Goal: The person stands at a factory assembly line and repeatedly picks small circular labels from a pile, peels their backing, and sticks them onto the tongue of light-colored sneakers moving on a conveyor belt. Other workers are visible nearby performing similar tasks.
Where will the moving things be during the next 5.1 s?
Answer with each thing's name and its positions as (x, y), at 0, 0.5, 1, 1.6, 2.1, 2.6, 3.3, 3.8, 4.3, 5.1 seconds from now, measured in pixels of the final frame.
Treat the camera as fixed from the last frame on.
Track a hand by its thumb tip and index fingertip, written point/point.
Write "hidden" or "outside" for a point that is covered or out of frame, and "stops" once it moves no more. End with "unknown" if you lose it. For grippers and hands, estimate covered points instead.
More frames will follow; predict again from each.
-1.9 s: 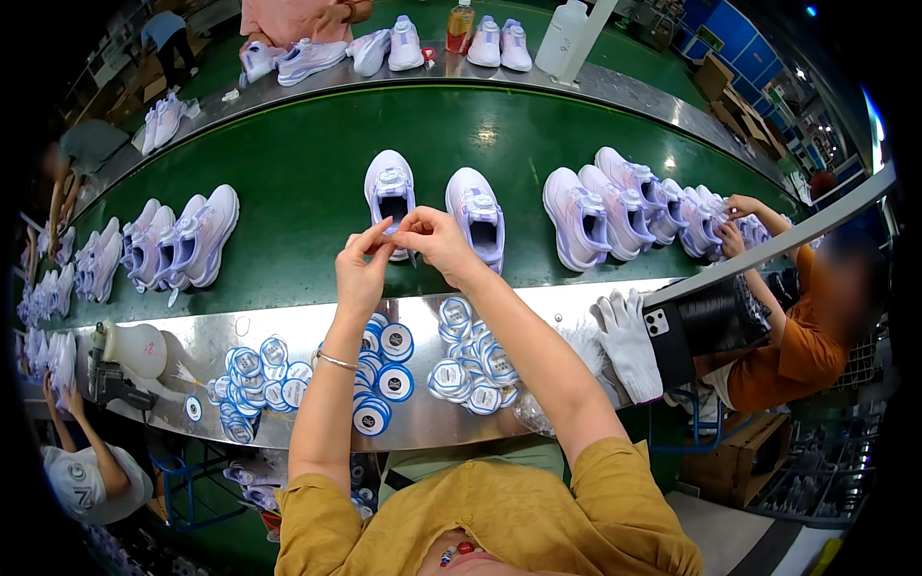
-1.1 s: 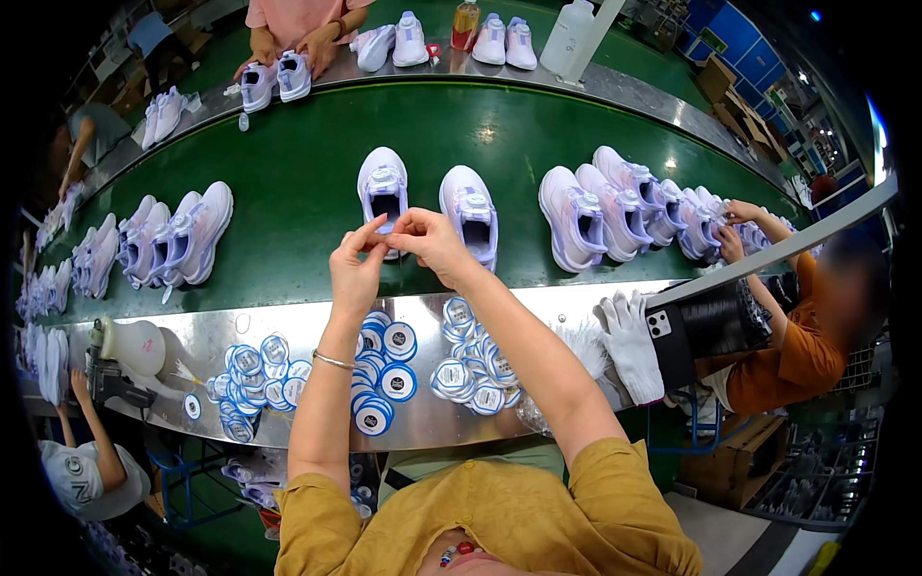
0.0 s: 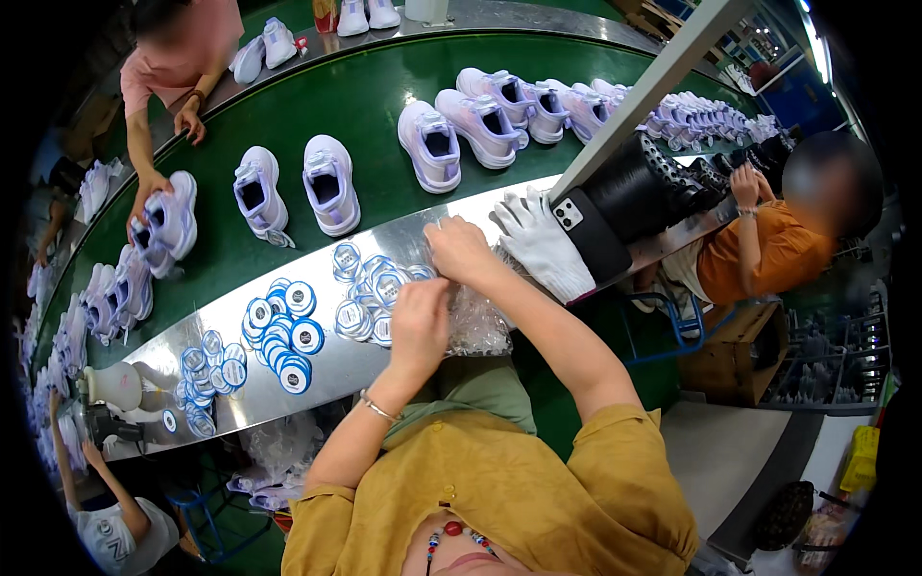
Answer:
round light blue tag: hidden hidden hidden hidden (364, 282) (356, 291) (365, 325) (350, 362) (355, 350) hidden
clear plastic loop fastener: hidden (462, 233) (501, 207) (452, 266) (412, 293) (377, 291) (364, 310) (342, 348) (348, 339) (312, 312)
left hand: (436, 299)/(438, 282) (487, 311)/(483, 276) (486, 311)/(482, 279) (392, 280)/(377, 271) (367, 279)/(367, 281) (353, 292)/(347, 286) (355, 315)/(357, 308) (331, 348)/(329, 345) (307, 323)/(292, 317) (308, 318)/(307, 316)
right hand: (442, 246)/(437, 236) (465, 227)/(463, 227) (523, 175)/(517, 174) (458, 265)/(457, 268) (413, 294)/(417, 293) (380, 289)/(386, 290) (370, 318)/(372, 315) (348, 351)/(354, 355) (348, 340)/(357, 341) (317, 314)/(324, 315)

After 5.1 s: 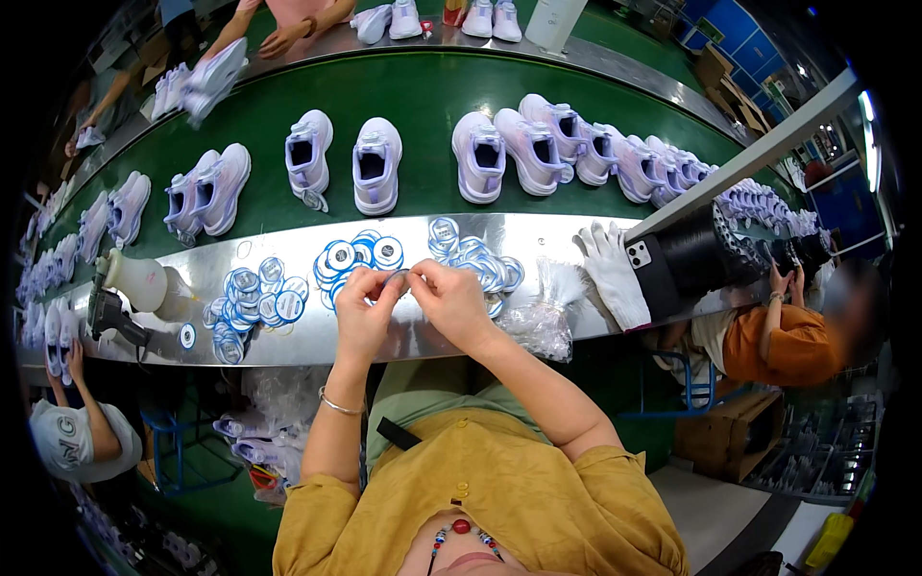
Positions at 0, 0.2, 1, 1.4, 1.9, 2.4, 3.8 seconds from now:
white and lavender sneaker: (478, 157) (478, 157) (478, 157) (463, 148) (461, 140) (451, 141) (436, 132)
round light blue tag: hidden hidden hidden hidden hidden (463, 192) (433, 192)
round blue tag with black center: (395, 284) (404, 286) hidden hidden hidden (463, 192) (433, 192)
clear plastic loop fastener: (408, 274) (416, 273) (485, 191) (474, 186) (474, 168) (464, 172) (427, 170)
left hand: (398, 279)/(395, 278) (404, 274)/(409, 276) (469, 187)/(467, 184) (464, 183)/(463, 184) (470, 171)/(474, 172) (460, 175)/(462, 178) (425, 180)/(430, 151)
right hand: (413, 276)/(417, 281) (423, 277)/(425, 280) (504, 197)/(506, 198) (489, 190)/(488, 190) (486, 168)/(480, 165) (474, 174)/(472, 170) (433, 174)/(442, 174)

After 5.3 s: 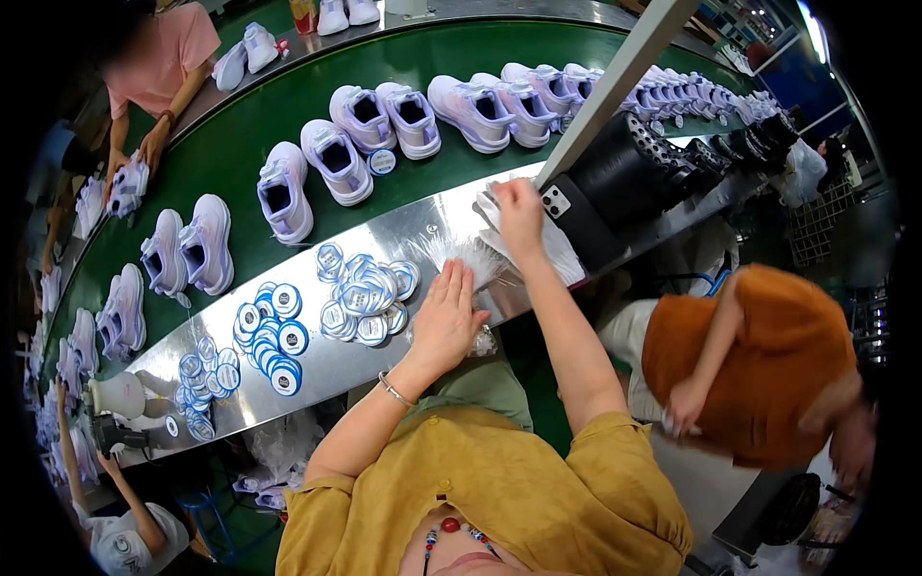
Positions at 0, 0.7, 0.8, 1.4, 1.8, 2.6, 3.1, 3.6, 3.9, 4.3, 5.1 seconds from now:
round light blue tag: hidden hidden (369, 290) (366, 289) (365, 296) (356, 308) (378, 361) (370, 356) (368, 356) (368, 356) hidden
round blue tag with black center: hidden hidden hidden (257, 311) (257, 311) (257, 311) (257, 311) (257, 311) (267, 306) (260, 310) (284, 293)
clear plastic loop fastener: (488, 199) (447, 247) (418, 258) (384, 279) (377, 282) (361, 294) (367, 338) (364, 347) (361, 348) (361, 348) (330, 306)
left hand: (484, 313)/(467, 270) (373, 294)/(357, 275) (375, 293)/(358, 275) (361, 288)/(362, 289) (369, 292)/(369, 289) (345, 302)/(355, 299) (364, 347)/(366, 346) (309, 336)/(303, 329) (283, 302)/(266, 291) (266, 302)/(256, 299) (289, 288)/(285, 293)
right hand: (498, 184)/(503, 194) (453, 245)/(451, 247) (425, 262)/(424, 260) (389, 286)/(393, 284) (378, 287)/(384, 283) (368, 294)/(373, 293) (376, 342)/(369, 340) (365, 352)/(373, 350) (363, 350)/(371, 348) (363, 349)/(371, 347) (334, 309)/(342, 310)

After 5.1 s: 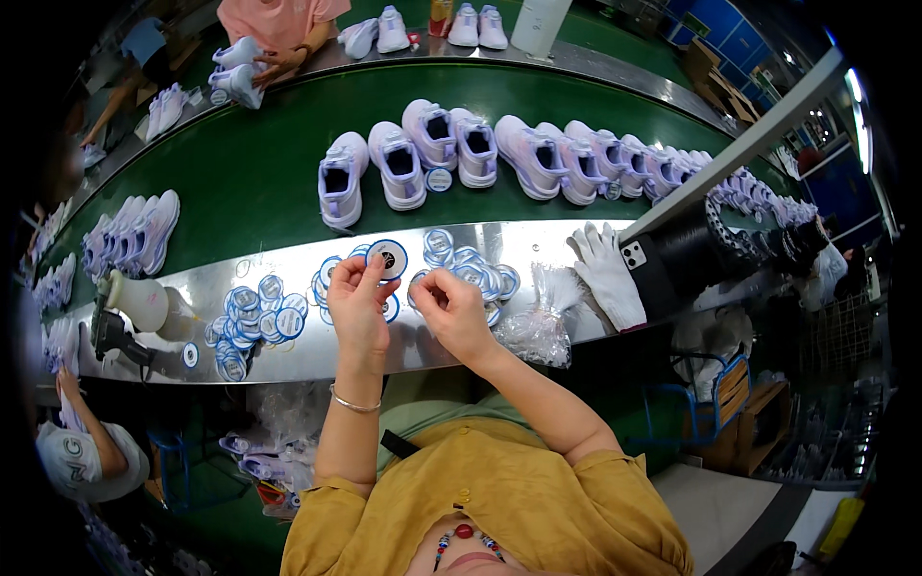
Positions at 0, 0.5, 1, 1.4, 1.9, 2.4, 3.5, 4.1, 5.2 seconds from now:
round light blue tag: hidden hidden hidden (555, 245) (567, 216) (576, 195) (560, 204) (547, 199) (545, 213)
round blue tag with black center: (386, 259) (484, 243) (543, 244) (570, 240) (579, 212) (585, 192) (568, 200) (554, 195) (551, 211)
clear plastic loop fastener: (412, 287) (482, 267) (532, 241) (555, 224) (580, 202) (560, 203) (560, 187) (547, 186) (538, 190)
left hand: (377, 258)/(370, 261) (462, 250)/(452, 251) (521, 241)/(522, 233) (551, 228)/(549, 226) (559, 187)/(566, 173) (526, 202)/(526, 198) (555, 191)/(555, 194) (540, 191)/(543, 185) (535, 194)/(533, 181)
right hand: (416, 290)/(422, 294) (490, 264)/(495, 272) (540, 251)/(540, 244) (560, 234)/(554, 229) (588, 212)/(587, 211) (569, 218)/(570, 215) (569, 186)/(566, 183) (554, 189)/(551, 185) (543, 198)/(542, 198)

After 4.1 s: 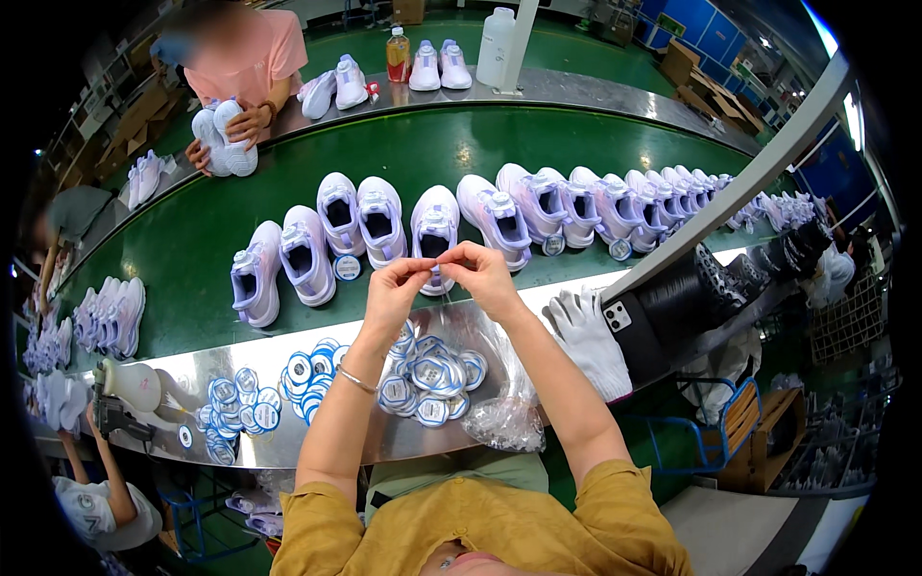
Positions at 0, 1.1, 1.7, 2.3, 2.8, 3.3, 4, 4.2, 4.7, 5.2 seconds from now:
round light blue tag: (436, 282) (450, 298) hidden hidden hidden hidden (448, 315) stops
round blue tag with black center: (436, 282) (450, 298) hidden hidden hidden hidden (448, 315) stops
clear plastic loop fastener: hidden hidden hidden hidden (562, 326) (602, 296) (557, 342) (530, 338) (496, 356) (501, 371)
left hand: (429, 274)/(433, 263) (422, 278)/(421, 261) (432, 299)/(431, 286) (419, 301)/(415, 289) (563, 405)/(568, 366) (569, 401)/(570, 364) (480, 360)/(469, 337) (480, 357)/(467, 342) (479, 360)/(477, 360) (486, 365)/(486, 361)
right hand: (443, 269)/(441, 263) (429, 283)/(431, 281) (522, 319)/(527, 316) (556, 335)/(560, 335) (573, 304)/(571, 310) (617, 280)/(613, 279) (574, 355)/(559, 342) (537, 349)/(527, 340) (499, 362)/(499, 358) (508, 368)/(512, 368)

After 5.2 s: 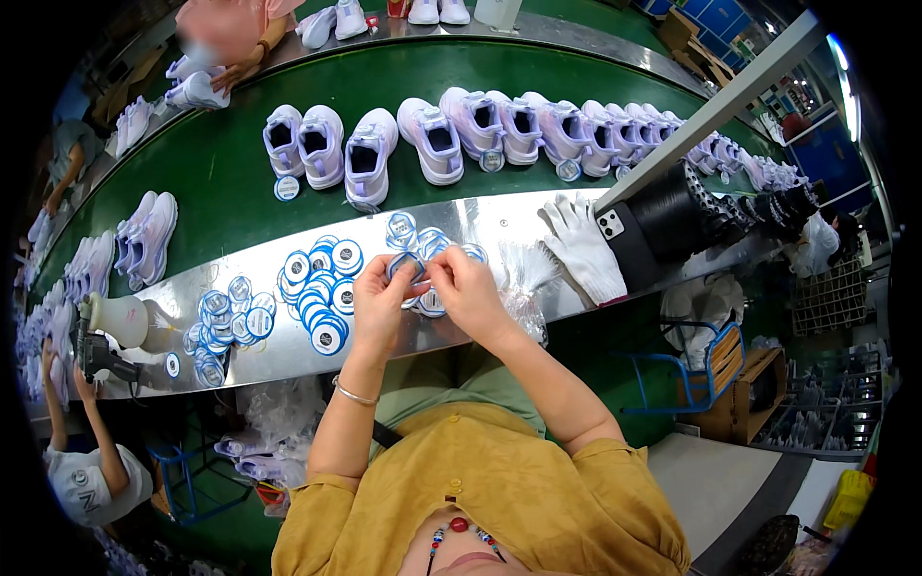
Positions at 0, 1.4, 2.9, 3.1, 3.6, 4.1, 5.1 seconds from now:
round light blue tag: (405, 268) (399, 335) hidden hidden hidden hidden hidden
round blue tag with black center: hidden hidden (386, 274) (391, 276) (398, 309) (301, 353) hidden
clear plastic loop fastener: (426, 269) (391, 313) (404, 267) (410, 271) (404, 293) (282, 326) hidden
left hand: (411, 264)/(413, 261) (372, 305)/(373, 300) (386, 269)/(384, 268) (392, 272)/(389, 273) (388, 288)/(396, 290) (261, 300)/(268, 305) (192, 240)/(184, 245)
right hand: (432, 266)/(438, 267) (398, 321)/(401, 328) (409, 269)/(416, 275) (416, 271)/(422, 278) (411, 300)/(412, 297) (391, 322)/(386, 291) (610, 256)/(609, 251)

